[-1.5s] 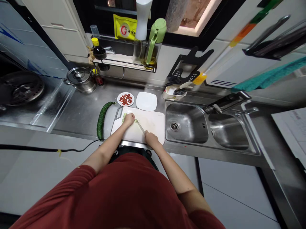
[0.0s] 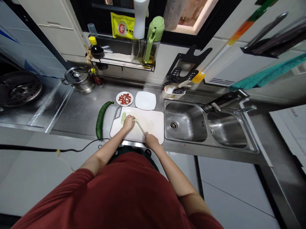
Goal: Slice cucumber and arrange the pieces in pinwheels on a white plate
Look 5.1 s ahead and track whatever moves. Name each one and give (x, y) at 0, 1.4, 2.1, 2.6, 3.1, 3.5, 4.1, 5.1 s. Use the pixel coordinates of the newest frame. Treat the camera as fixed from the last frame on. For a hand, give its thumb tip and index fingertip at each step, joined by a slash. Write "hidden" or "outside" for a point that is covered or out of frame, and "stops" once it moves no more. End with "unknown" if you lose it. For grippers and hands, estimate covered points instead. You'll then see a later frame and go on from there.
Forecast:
cleaver with black handle: (142, 129) (144, 127) (155, 125) (161, 123) (161, 121) stops
thin cucumber slice: (135, 120) (123, 123) stops
left hand: (134, 121)/(135, 119) (123, 124)/(123, 123) (121, 123)/(122, 122) (124, 121)/(125, 121) (134, 114)/(133, 110) (137, 109)/(135, 106) (138, 107)/(137, 107) (137, 105)/(135, 106)

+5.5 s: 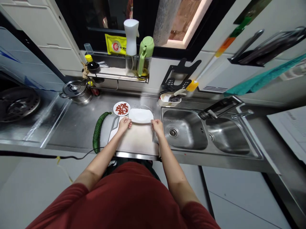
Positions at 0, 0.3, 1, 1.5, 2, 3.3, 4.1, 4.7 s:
white square plate: (141, 116) (139, 122) (137, 131) (137, 132) stops
thin cucumber slice: (120, 132) (120, 132) (120, 132) (120, 132) (120, 132) (119, 134) (135, 129) (135, 127)
left hand: (131, 120)/(130, 121) (130, 127)/(127, 128) (128, 138)/(125, 139) (128, 140)/(125, 140) (128, 140)/(125, 140) (120, 135)/(118, 135) (136, 130)/(134, 127) (135, 126)/(133, 123)
right hand: (152, 120)/(153, 122) (151, 128)/(152, 130) (148, 139)/(150, 141) (147, 140)/(149, 142) (147, 141)/(148, 142) (148, 140)/(149, 139) (138, 128)/(136, 129) (138, 128)/(135, 127)

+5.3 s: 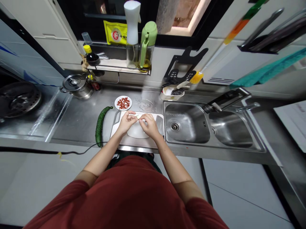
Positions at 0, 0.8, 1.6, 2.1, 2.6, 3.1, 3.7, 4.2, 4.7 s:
left hand: (138, 119)/(135, 114) (138, 118)/(138, 116) (137, 117)/(139, 115) (138, 117)/(139, 116) (138, 117)/(139, 116) (138, 117)/(139, 116) (137, 116)/(138, 115) (124, 124)/(124, 122) (122, 129)/(120, 128)
right hand: (140, 120)/(139, 121) (141, 118)/(140, 119) (141, 117)/(141, 117) (141, 117)/(141, 117) (141, 117)/(141, 118) (141, 119)/(140, 118) (142, 119)/(141, 118) (143, 124)/(142, 122) (144, 127)/(142, 125)

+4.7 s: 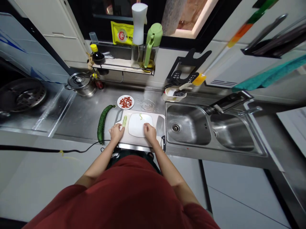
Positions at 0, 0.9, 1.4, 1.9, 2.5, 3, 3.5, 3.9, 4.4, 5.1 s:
thin cucumber slice: (124, 125) (133, 119) (137, 118) (139, 118) (138, 116) (138, 115) (138, 114) (141, 116) stops
left hand: (123, 127)/(121, 126) (132, 121)/(131, 119) (134, 116)/(135, 116) (138, 118)/(139, 113) (138, 119)/(137, 111) (139, 118)/(136, 111) (139, 118)/(137, 111) (141, 116)/(139, 114) (139, 117)/(139, 116) (138, 117)/(140, 116)
right hand: (145, 126)/(144, 125) (140, 120)/(139, 118) (140, 117)/(139, 118) (141, 118)/(140, 119) (140, 118)/(140, 120) (141, 118)/(140, 119) (140, 117)/(140, 119) (143, 116)/(143, 116) stops

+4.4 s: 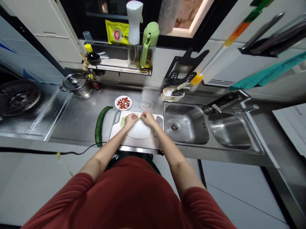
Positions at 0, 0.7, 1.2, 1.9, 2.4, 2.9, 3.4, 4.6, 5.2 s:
left hand: (138, 119)/(137, 117) (136, 118)/(138, 117) (136, 118)/(138, 117) (139, 117)/(137, 117) (139, 117)/(137, 116) (139, 117)/(137, 117) (139, 117)/(137, 117) (134, 121)/(136, 119) (116, 127)/(117, 124)
right hand: (142, 117)/(141, 117) (142, 116)/(141, 117) (141, 116)/(141, 116) (141, 118)/(143, 118) (141, 118)/(144, 117) (142, 118)/(145, 117) (142, 119)/(144, 118) (142, 120)/(140, 117) (156, 128)/(155, 125)

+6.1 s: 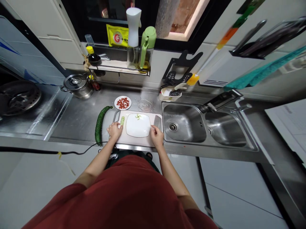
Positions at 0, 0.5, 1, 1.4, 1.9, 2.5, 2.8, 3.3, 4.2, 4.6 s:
thin cucumber slice: (121, 124) (121, 124) (134, 123) (139, 122) (139, 122) (141, 122) (141, 122) (142, 120) (144, 121) (147, 126)
left hand: (122, 126)/(120, 125) (122, 126)/(121, 125) (133, 124)/(131, 122) (138, 123)/(137, 120) (140, 123)/(138, 120) (140, 119)/(140, 117) (141, 121)/(140, 116) (144, 122)/(141, 115) (145, 123)/(144, 116) (146, 125)/(146, 121)
right hand: (153, 129)/(151, 127) (151, 129)/(150, 127) (144, 125)/(143, 125) (142, 122)/(141, 121) (142, 121)/(141, 122) (144, 120)/(143, 122) (144, 121)/(143, 123) (146, 122)/(145, 123) (146, 122)/(146, 124) (149, 126)/(148, 127)

